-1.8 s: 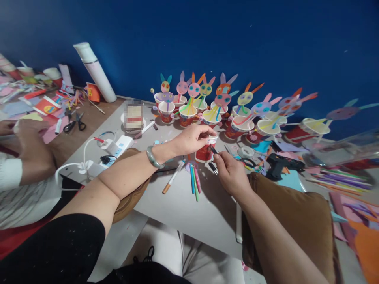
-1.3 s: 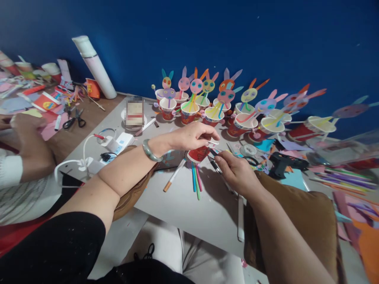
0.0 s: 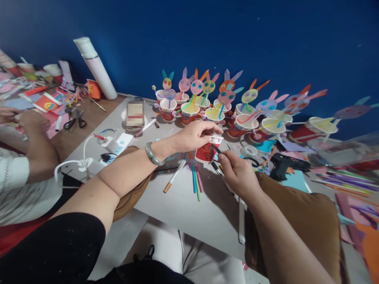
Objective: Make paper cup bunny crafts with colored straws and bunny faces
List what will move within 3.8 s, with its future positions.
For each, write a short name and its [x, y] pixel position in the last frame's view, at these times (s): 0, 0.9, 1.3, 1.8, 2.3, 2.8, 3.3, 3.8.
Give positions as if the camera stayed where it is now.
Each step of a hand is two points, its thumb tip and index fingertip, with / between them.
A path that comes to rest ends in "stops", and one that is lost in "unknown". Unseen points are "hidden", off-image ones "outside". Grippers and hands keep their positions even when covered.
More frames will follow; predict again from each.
red paper cup: [207, 150] [213, 148] [215, 147] [215, 149] [215, 149] [221, 145] [223, 143] [226, 142]
left hand: [211, 138]/[222, 135] [216, 137]/[222, 132] [213, 137]/[222, 132] [218, 139]/[222, 135] [220, 139]/[221, 134] [220, 140]/[220, 132] stops

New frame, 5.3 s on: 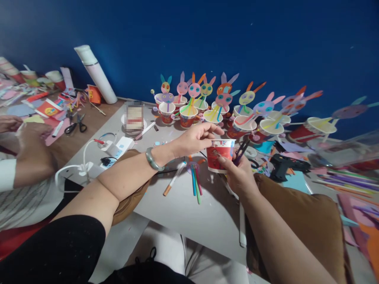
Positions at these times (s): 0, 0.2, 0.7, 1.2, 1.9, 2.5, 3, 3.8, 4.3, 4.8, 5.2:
red paper cup: [220, 155] [223, 154] [234, 150] [232, 151] [235, 150] [234, 149] [233, 152] [210, 142] [212, 148] [211, 153] [213, 150]
small black snips: [240, 152] [245, 154] [257, 157] [254, 160] [257, 161] [247, 168] [256, 163] [224, 156] [223, 157] [220, 155] [221, 154]
left hand: [215, 145]/[222, 135] [223, 149]/[225, 137] [216, 140]/[221, 132] [220, 141]/[217, 142] [224, 143]/[218, 145] [221, 142]/[216, 145] [213, 146]/[224, 137] [211, 139]/[207, 143] [213, 143]/[209, 146] [215, 144]/[210, 147] [217, 144]/[209, 146]
right hand: [219, 155]/[226, 154] [217, 156]/[233, 158] [225, 152]/[242, 158] [219, 154]/[241, 161] [223, 153]/[245, 161] [213, 160]/[243, 165] [222, 157]/[246, 163] [216, 154]/[222, 162] [215, 155]/[220, 163] [218, 154]/[222, 164] [218, 154]/[223, 165]

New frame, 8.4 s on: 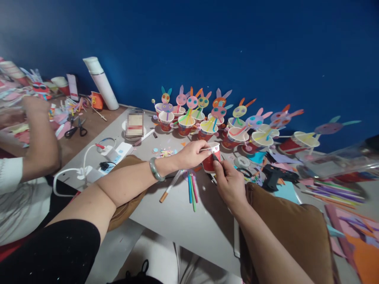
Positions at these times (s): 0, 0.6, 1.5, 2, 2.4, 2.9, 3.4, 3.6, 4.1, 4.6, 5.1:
red paper cup: [210, 159] [210, 160] [213, 159] [215, 159] [215, 157] [217, 158] [216, 163] [216, 162] [214, 165] [214, 166] [213, 168]
small black snips: [217, 161] [216, 161] [229, 169] [230, 169] [229, 170] [226, 171] stops
left hand: [211, 152]/[209, 154] [212, 152]/[209, 154] [214, 153]/[211, 155] [216, 160]/[214, 162] [213, 162]/[213, 165] [212, 162]/[214, 165] [212, 163]/[214, 165] [214, 163]/[214, 166] [213, 163]/[213, 166] [214, 164]/[214, 166] [215, 165]/[214, 166]
right hand: [214, 162]/[218, 175] [213, 162]/[216, 173] [217, 162]/[221, 169] [217, 164]/[220, 166] [217, 165]/[221, 165] [218, 170]/[220, 166] [218, 173]/[220, 167] [218, 171]/[220, 166] stops

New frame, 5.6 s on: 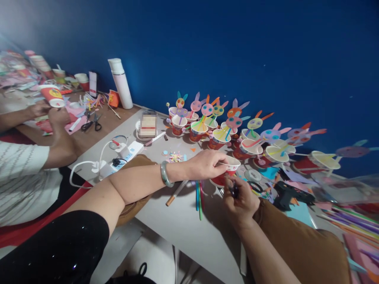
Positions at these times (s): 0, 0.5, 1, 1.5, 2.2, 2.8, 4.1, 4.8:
red paper cup: [225, 170] [217, 179] [218, 180] [218, 180] [220, 177] [216, 180] [212, 184] [212, 184]
small black snips: [234, 190] [228, 195] [226, 198] [229, 195] [237, 191] [243, 192] [235, 195] [234, 195]
left hand: [227, 167]/[224, 170] [219, 177]/[220, 178] [224, 185]/[220, 180] [226, 186]/[216, 181] [226, 177]/[223, 177] [233, 172]/[236, 172] [230, 173]/[228, 176] [231, 164]/[228, 169]
right hand: [227, 184]/[225, 179] [220, 187]/[223, 189] [219, 185]/[224, 193] [223, 186]/[224, 189] [232, 180]/[232, 168] [236, 179]/[232, 175] [227, 183]/[225, 177] [226, 185]/[231, 169]

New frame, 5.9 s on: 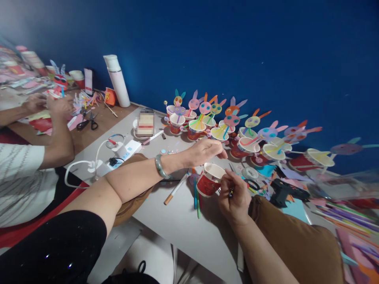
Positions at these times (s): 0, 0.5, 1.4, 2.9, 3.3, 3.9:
left hand: [223, 148]/[224, 159] [229, 155]/[222, 157] [233, 152]/[223, 158] [219, 181]/[216, 179] [223, 185]/[219, 180] [223, 187]/[216, 180]
right hand: [223, 180]/[224, 168] [223, 181]/[223, 170] [225, 179]/[226, 169] [225, 178]/[223, 179] stops

